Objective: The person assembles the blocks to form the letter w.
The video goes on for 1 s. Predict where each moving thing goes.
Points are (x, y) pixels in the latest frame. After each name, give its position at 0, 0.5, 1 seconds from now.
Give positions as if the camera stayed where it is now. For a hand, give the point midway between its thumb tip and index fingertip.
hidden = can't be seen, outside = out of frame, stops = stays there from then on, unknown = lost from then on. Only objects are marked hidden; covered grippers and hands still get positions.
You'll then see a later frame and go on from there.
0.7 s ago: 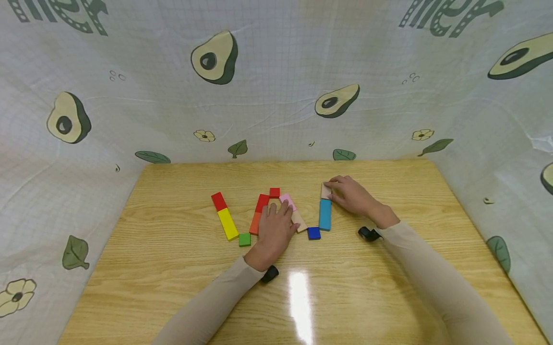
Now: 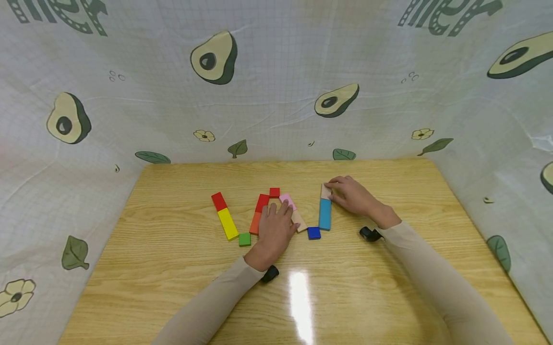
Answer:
right hand: (330, 191) (333, 192) (350, 197)

